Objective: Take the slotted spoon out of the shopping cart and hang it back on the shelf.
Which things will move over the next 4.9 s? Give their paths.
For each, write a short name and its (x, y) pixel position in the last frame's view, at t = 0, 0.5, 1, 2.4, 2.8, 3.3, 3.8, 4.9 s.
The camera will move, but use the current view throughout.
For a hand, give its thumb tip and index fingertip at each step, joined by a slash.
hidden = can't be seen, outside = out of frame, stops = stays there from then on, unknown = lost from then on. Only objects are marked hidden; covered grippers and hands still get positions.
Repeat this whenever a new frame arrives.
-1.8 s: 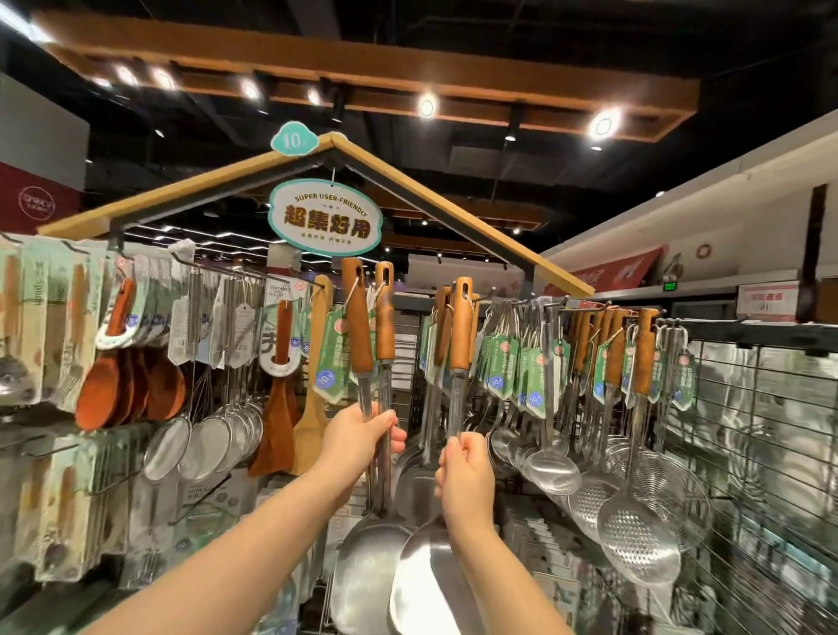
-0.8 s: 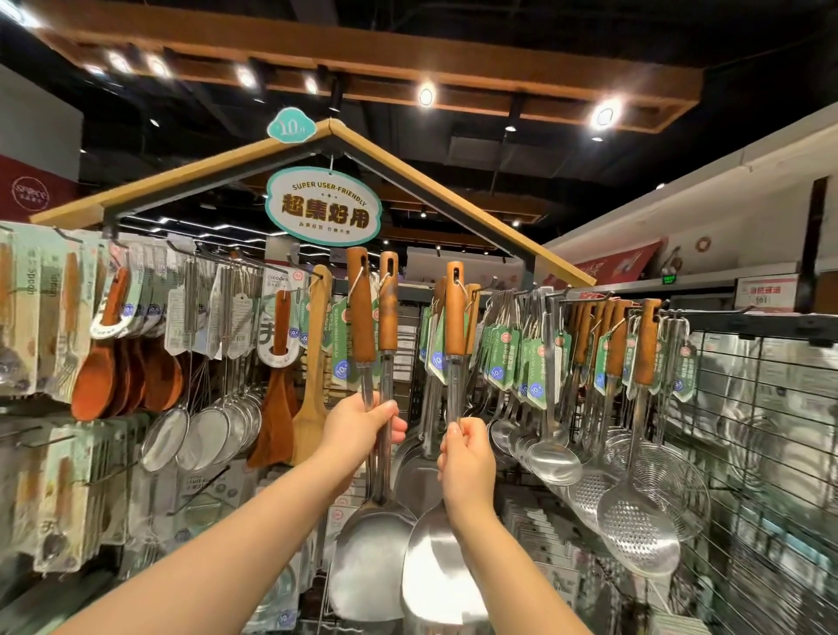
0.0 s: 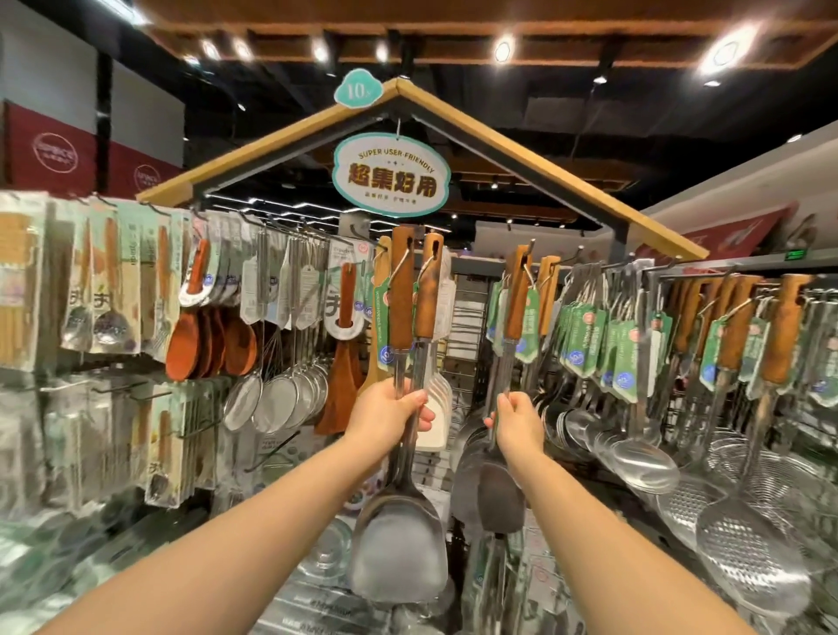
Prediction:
steel spatula with wooden handle: (416, 403) (445, 413) (534, 412) (507, 390) (519, 377) hidden hidden hidden
steel spatula with wooden handle: (399, 414) (426, 415) (452, 407) (418, 410) (491, 402) (513, 421) (512, 429) (508, 420)
left hand: (420, 389)/(426, 394) (453, 402)/(459, 406) (476, 380)/(493, 397) (439, 375)/(458, 400) (519, 365)/(523, 397) (544, 388)/(549, 408) (541, 392)/(553, 408) (534, 386)/(541, 400)
right hand: (505, 395)/(496, 404) (485, 376)/(470, 383) (544, 361)/(530, 366) (520, 358)/(524, 365) (521, 311)/(504, 335) (527, 318)/(514, 344) (536, 319)/(525, 342) (524, 323)/(517, 342)

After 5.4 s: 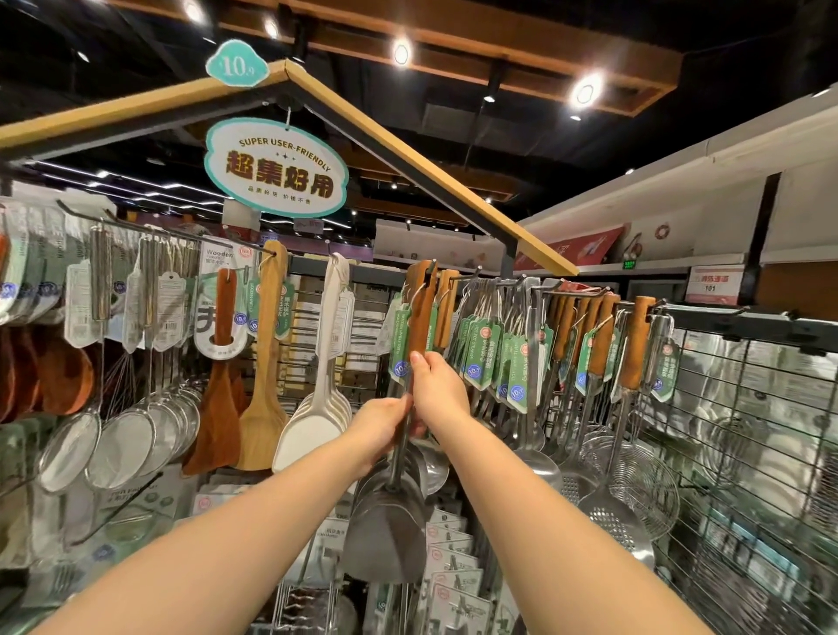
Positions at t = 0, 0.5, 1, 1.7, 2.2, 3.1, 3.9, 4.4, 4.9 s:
steel spatula with wooden handle: (405, 422) (399, 412) (391, 441) stops
left hand: (414, 399)/(427, 420) (384, 409)/(396, 415) (353, 431)/(364, 421) unknown
right hand: (419, 348)/(417, 353) (415, 388)/(408, 414) (390, 432)/(405, 427) unknown

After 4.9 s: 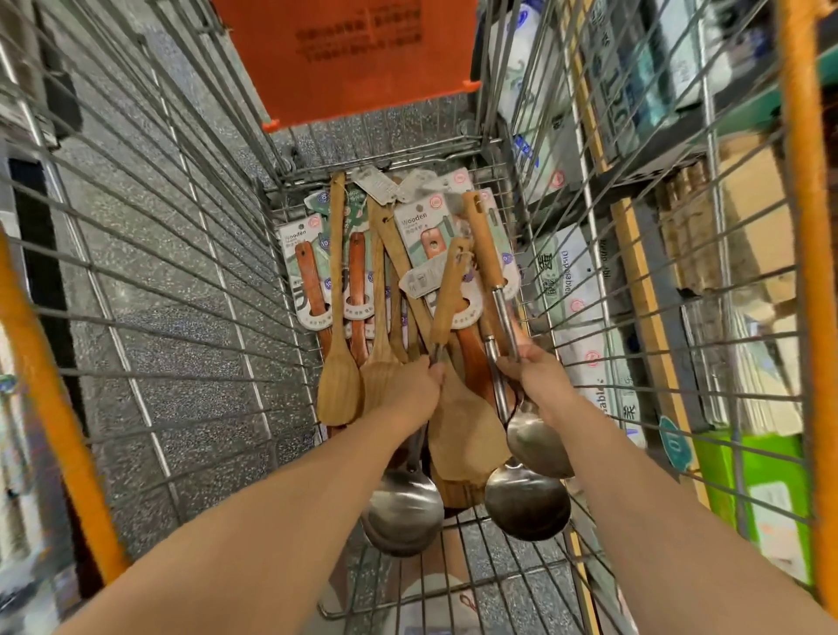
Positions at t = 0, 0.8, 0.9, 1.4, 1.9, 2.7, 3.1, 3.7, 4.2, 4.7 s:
steel ladle with wooden handle: (431, 390) (415, 390) (412, 381) (383, 373) (409, 415) hidden hidden hidden hidden hidden
steel ladle with wooden handle: (501, 399) (530, 397) (526, 388) (513, 360) (478, 367) hidden hidden hidden hidden hidden
steel ladle with wooden handle: (508, 334) (559, 303) (558, 292) (527, 225) (606, 132) hidden hidden hidden hidden hidden
left hand: (440, 358)/(447, 378) (425, 338)/(436, 361) (422, 330)/(433, 352) (399, 307)/(407, 316) (437, 269)/(469, 294) unknown
right hand: (493, 364)/(502, 365) (521, 356)/(533, 352) (522, 347)/(529, 342) (484, 313)/(510, 301) (449, 270)/(504, 274) unknown

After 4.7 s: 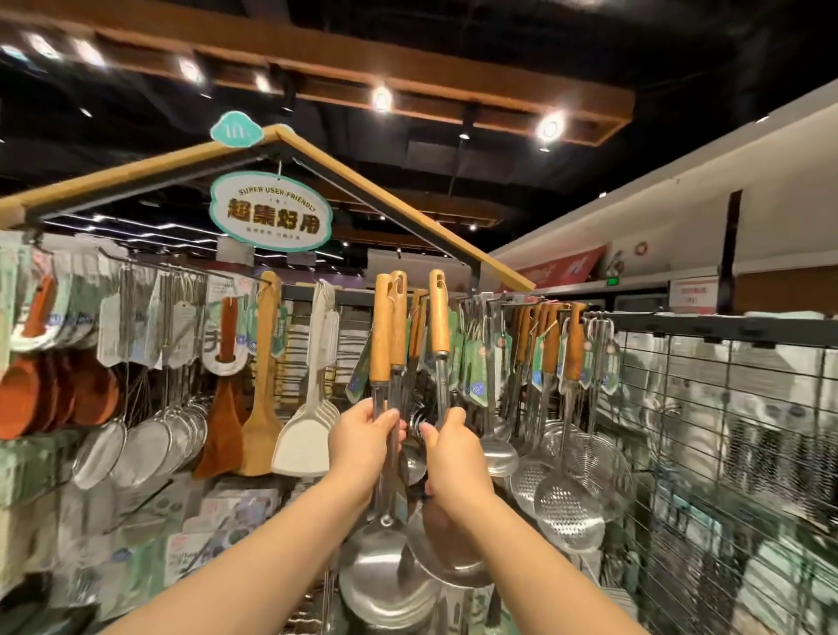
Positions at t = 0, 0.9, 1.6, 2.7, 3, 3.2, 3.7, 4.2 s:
steel ladle with wooden handle: (381, 448) (369, 444) (363, 450) (371, 441) (367, 433) (355, 431) (365, 445) (413, 456)
steel ladle with wooden handle: (394, 450) (379, 449) (373, 456) (381, 441) (377, 437) (364, 432) (373, 441) (425, 446)
steel ladle with wooden handle: (444, 426) (424, 426) (428, 437) (431, 422) (426, 408) (413, 400) (407, 387) (407, 387)
left hand: (391, 409)/(399, 417) (377, 408)/(385, 414) (372, 413)/(379, 417) (379, 406)/(387, 411) (374, 400)/(382, 405) (362, 400)/(368, 407) (372, 415)/(378, 419) (421, 420)/(434, 421)
right hand: (423, 417)/(438, 428) (419, 425)/(433, 432) (427, 432)/(442, 438) (433, 424)/(445, 429) (433, 419)/(443, 418) (426, 424)/(437, 415) (434, 375)/(444, 370) (424, 379)/(414, 397)

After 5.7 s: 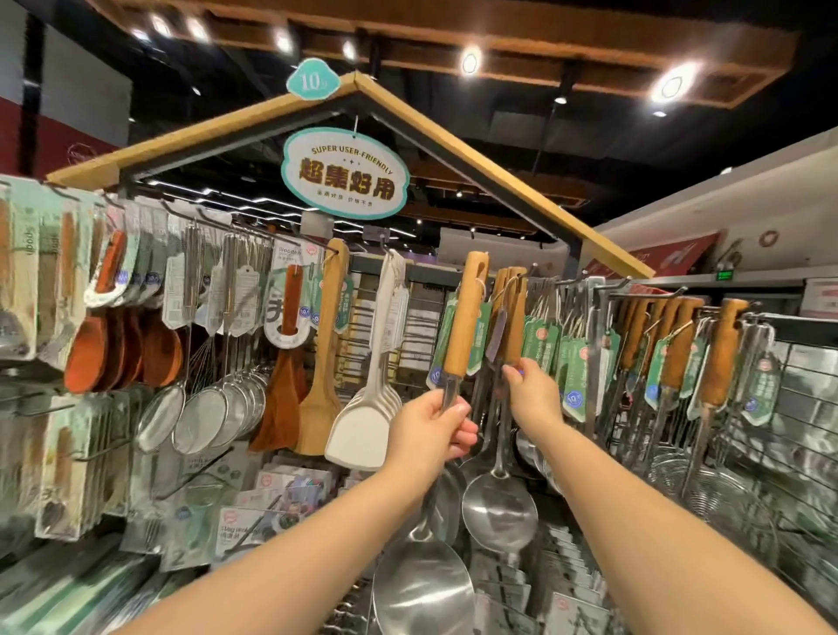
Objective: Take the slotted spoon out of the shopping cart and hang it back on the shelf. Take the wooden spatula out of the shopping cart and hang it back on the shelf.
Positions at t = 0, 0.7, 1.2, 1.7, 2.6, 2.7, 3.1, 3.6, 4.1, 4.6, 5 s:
steel ladle with wooden handle: (443, 445) (501, 443) (523, 414) (520, 416) (514, 426) (516, 418) (500, 405) (492, 416) (492, 416) (492, 416) hidden
left hand: (462, 403)/(472, 409) (520, 398)/(533, 407) (509, 380)/(526, 385) (506, 384)/(523, 395) (504, 398)/(521, 401) (508, 404)/(522, 403) (484, 421)/(487, 414) (456, 453)/(462, 441) (268, 590)/(308, 558) unknown
right hand: (508, 364)/(506, 370) (516, 318)/(512, 318) (531, 307)/(524, 315) (516, 323)/(513, 334) (502, 336)/(505, 344) (503, 338)/(509, 340) (499, 366)/(509, 366) (507, 436)/(530, 427) (379, 602)/(420, 544) unknown

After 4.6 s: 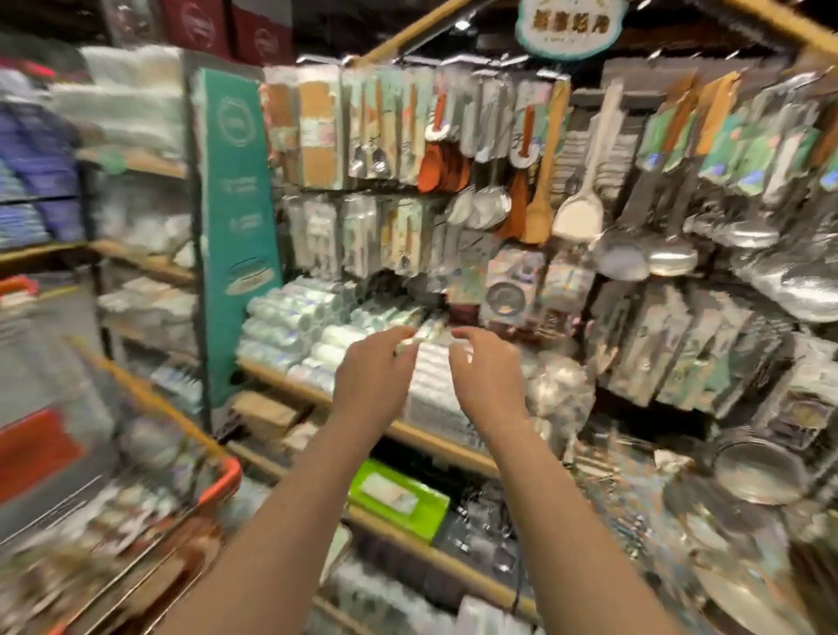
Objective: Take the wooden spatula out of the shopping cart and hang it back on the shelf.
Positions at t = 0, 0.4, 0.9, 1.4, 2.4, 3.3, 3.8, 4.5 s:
bunch of light wooden spatulas: hidden (81, 583) (81, 583) (81, 583) (84, 588) (90, 565) (75, 546) (66, 468)
left hand: (414, 339)/(415, 325) (84, 483)/(102, 478) outside (40, 572)/outside (86, 580)/(86, 593) (101, 552)/(103, 554) (86, 527)/(85, 531) (81, 459)/(83, 452)
right hand: (457, 339)/(452, 328) (213, 458)/(218, 450) (76, 470)/(92, 460) (90, 522)/(98, 521) (98, 580)/(98, 575) (100, 561)/(96, 558) (84, 536)/(85, 533) (79, 456)/(72, 467)

